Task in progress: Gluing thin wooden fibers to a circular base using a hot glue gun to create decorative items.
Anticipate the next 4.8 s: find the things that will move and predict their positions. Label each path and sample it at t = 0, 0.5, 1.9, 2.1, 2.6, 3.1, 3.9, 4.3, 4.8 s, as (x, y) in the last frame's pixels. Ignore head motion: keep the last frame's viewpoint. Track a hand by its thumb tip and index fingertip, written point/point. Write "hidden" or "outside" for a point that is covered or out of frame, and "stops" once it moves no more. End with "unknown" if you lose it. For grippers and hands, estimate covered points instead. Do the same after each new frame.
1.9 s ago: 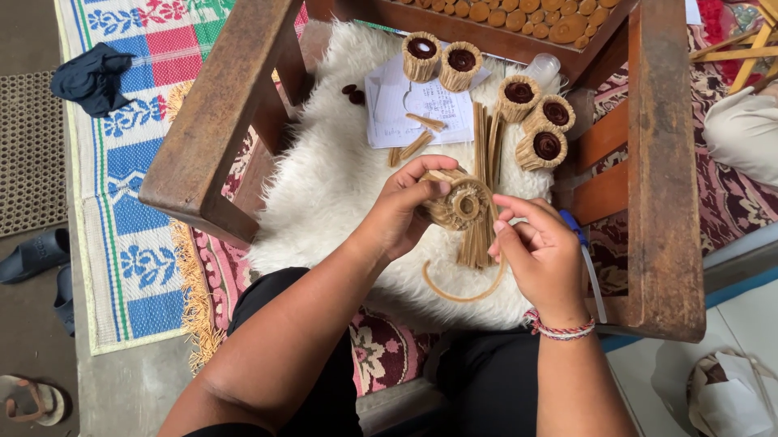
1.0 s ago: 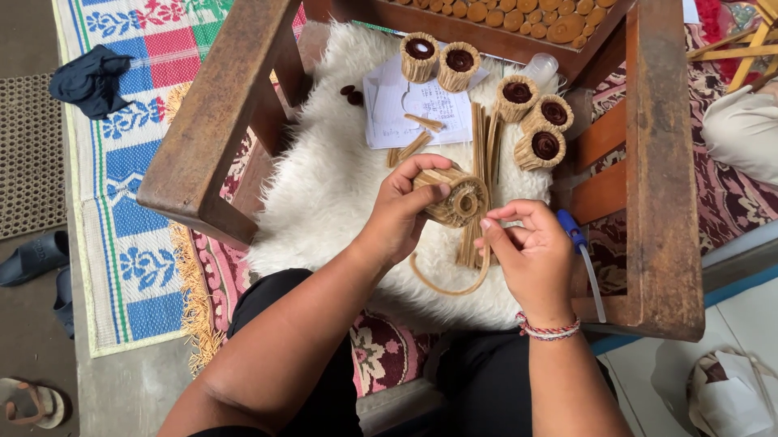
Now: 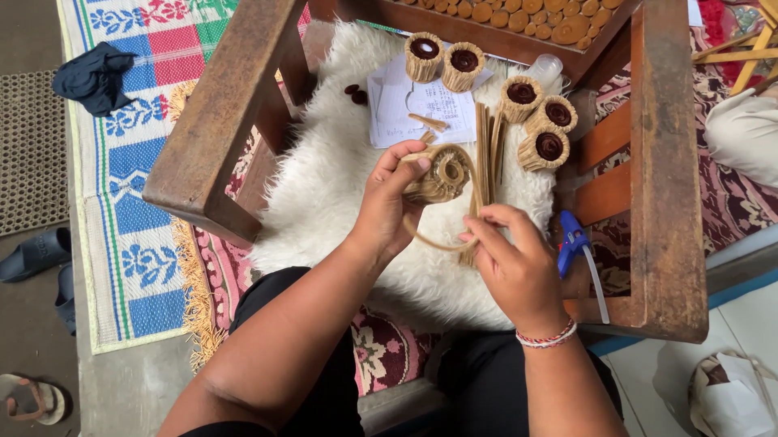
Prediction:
fiber-covered cup with coiled base: (439, 176) (441, 177) (451, 193) (458, 201) (463, 209) (464, 212) (471, 216) (475, 216) (477, 218)
thin curved fiber strip: (459, 248) (458, 227) (518, 191) (530, 197) (529, 204) (526, 210) stops
left hand: (426, 164)/(421, 145) (434, 170)/(426, 151) (461, 189)/(448, 163) (468, 199)/(457, 173) (477, 207)/(466, 183) (479, 210)/(470, 186) (483, 220)/(477, 190) (489, 231)/(483, 193) (494, 241)/(485, 199)
right hand: (465, 227)/(468, 220) (461, 237)/(462, 234) (483, 231)/(483, 229) (492, 224)/(493, 222) (491, 224)/(498, 221) (488, 223)/(495, 221) (490, 218)/(501, 215) (491, 217)/(503, 216) (490, 212)/(503, 217)

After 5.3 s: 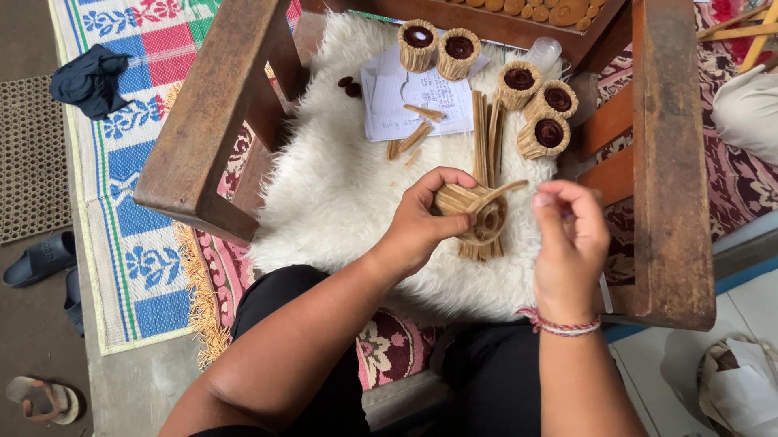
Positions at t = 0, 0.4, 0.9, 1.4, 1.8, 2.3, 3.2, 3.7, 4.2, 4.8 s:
fiber-covered cup with coiled base: (474, 212) (475, 214) (469, 207) (469, 206) (469, 205) (466, 198) (460, 197) (458, 197) (461, 201) (462, 208)
thin curved fiber strip: (496, 193) (500, 192) (492, 190) (491, 194) (491, 192) (491, 186) (486, 179) (483, 179) (480, 180) (477, 191)
left hand: (478, 223)/(473, 185) (476, 223)/(473, 184) (469, 212)/(464, 174) (473, 214)/(466, 173) (472, 214)/(464, 172) (471, 211)/(458, 167) (464, 204)/(452, 164) (459, 206)/(451, 166) (449, 202)/(451, 167) (458, 207)/(456, 175)
right hand: (538, 194)/(540, 186) (528, 197)/(525, 181) (519, 207)/(513, 200) (517, 211)/(507, 204) (520, 208)/(504, 200) (507, 219)/(505, 205) (492, 216)/(499, 193) (488, 214)/(496, 198) (490, 218)/(500, 190) (488, 228)/(492, 195)

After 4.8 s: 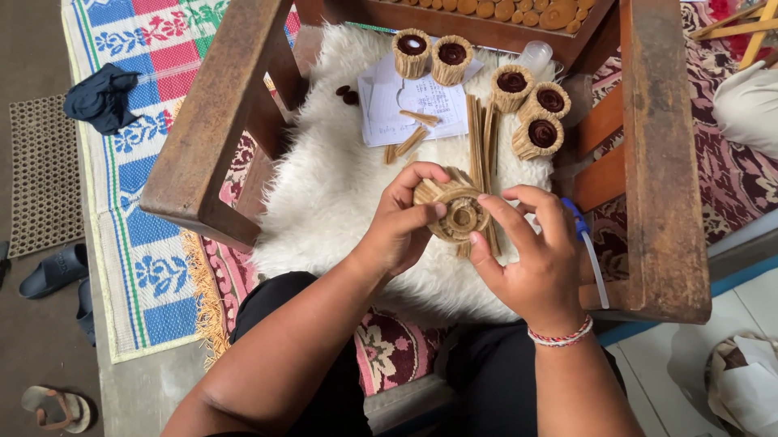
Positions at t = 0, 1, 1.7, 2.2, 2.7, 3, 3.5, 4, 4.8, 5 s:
fiber-covered cup with coiled base: (453, 208) (455, 211) (476, 231) (473, 232) (470, 221) (464, 212) stops
thin curved fiber strip: (467, 191) (471, 196) (485, 222) (480, 221) (478, 216) stops
left hand: (449, 207)/(447, 176) (446, 204)/(444, 173) (456, 243)/(478, 174) (460, 246)/(479, 178) (456, 241)/(468, 176) (454, 235)/(460, 168) (460, 236)/(460, 164) stops
right hand: (478, 226)/(480, 194) (472, 240)/(498, 184) (474, 260)/(474, 206) (486, 259)/(470, 203) (498, 229)/(495, 207) (496, 218)/(503, 218) (506, 219)/(511, 223) (504, 225)/(525, 236) (501, 228)/(516, 211) (500, 226)/(508, 201)

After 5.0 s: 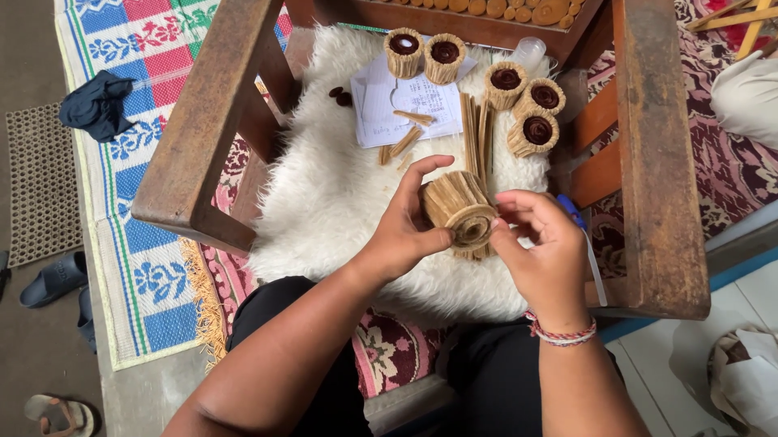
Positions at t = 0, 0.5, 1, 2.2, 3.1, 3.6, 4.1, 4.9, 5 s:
fiber-covered cup with coiled base: (459, 210) (461, 201) (473, 213) (411, 188) (403, 201) stops
thin curved fiber strip: (474, 209) (473, 178) (480, 191) hidden hidden hidden hidden hidden hidden
long thin fiber strip: hidden hidden hidden hidden hidden hidden (496, 122) (431, 136) (384, 113)
left hand: (453, 238)/(454, 162) (440, 213)/(452, 171) (454, 235)/(463, 173) (401, 171)/(397, 159) (409, 159)/(391, 165) (412, 156)/(397, 147) (447, 161)/(445, 153) (438, 146)/(454, 141) (417, 133)/(437, 129)
right hand: (494, 223)/(501, 197) (495, 224)/(503, 179) (469, 241)/(490, 185) (522, 202)/(506, 186) (486, 207)/(490, 210) (486, 202)/(492, 212) (499, 168)/(492, 166) (490, 212)/(491, 234) (494, 232)/(507, 258)

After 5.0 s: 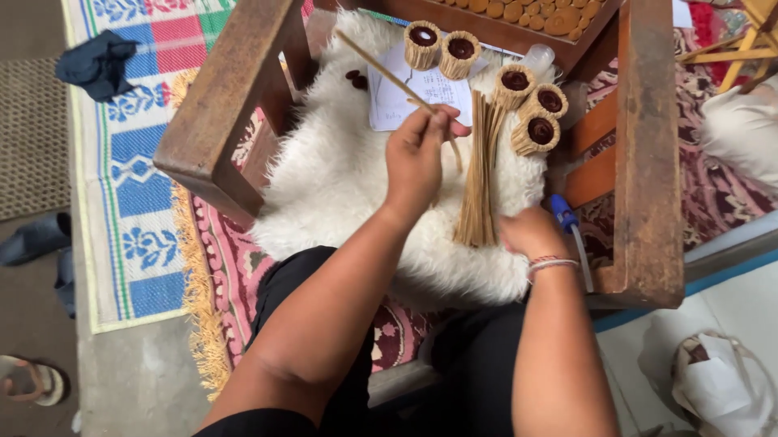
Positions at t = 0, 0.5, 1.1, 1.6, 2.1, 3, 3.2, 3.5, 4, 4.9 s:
fiber-covered cup with coiled base: (417, 177) (417, 177) (417, 177) hidden hidden (446, 167) (464, 165) (462, 169) (454, 167) (449, 169)
long thin fiber strip: (407, 91) (495, 148) (503, 176) (471, 162) (451, 204) (454, 243) (450, 229) (458, 222) (461, 221) (447, 227)
left hand: (436, 114)/(455, 111) (485, 176)/(489, 139) (471, 192)/(483, 151) (442, 193)/(454, 142) (443, 205)/(456, 171) (471, 195)/(441, 154) (462, 175)/(443, 149) (453, 160)/(440, 164) (441, 166)/(447, 160) (450, 164)/(444, 159)
right hand: (492, 220)/(501, 246) (473, 188)/(477, 177) (525, 163)/(520, 176) (603, 152)/(597, 144) (505, 162)/(496, 162) (493, 177)/(487, 179) (499, 171)/(492, 170) (506, 167)/(500, 166) (507, 164)/(501, 169) (485, 174)/(483, 176)

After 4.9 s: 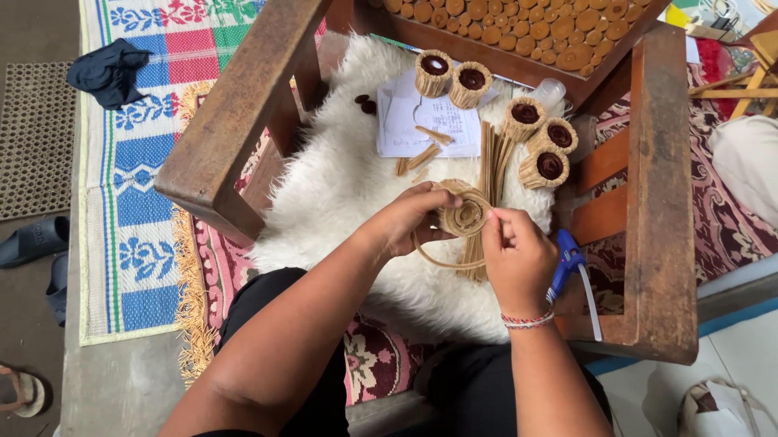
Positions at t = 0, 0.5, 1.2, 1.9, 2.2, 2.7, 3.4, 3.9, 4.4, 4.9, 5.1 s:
long thin fiber strip: (453, 266) (446, 273) (440, 274) (446, 266) (432, 256) (449, 249) (433, 284) (436, 287) (466, 287) (466, 287) (472, 287)
left hand: (460, 203)/(454, 194) (453, 205)/(451, 189) (452, 203)/(448, 188) (470, 220)/(476, 202) (453, 197)/(445, 179) (442, 219)/(436, 171) (452, 221)/(443, 170) (458, 223)/(446, 179) (452, 223)/(455, 184) (460, 214)/(460, 178) (465, 224)/(458, 188)
right hand: (496, 215)/(494, 216) (488, 219)/(485, 216) (483, 218)/(475, 205) (455, 222)/(497, 189) (458, 244)/(468, 200) (468, 240)/(488, 191) (482, 223)/(478, 209) (486, 221)/(477, 212) (491, 216)/(479, 208) (501, 218)/(492, 214) (502, 216)/(491, 214)

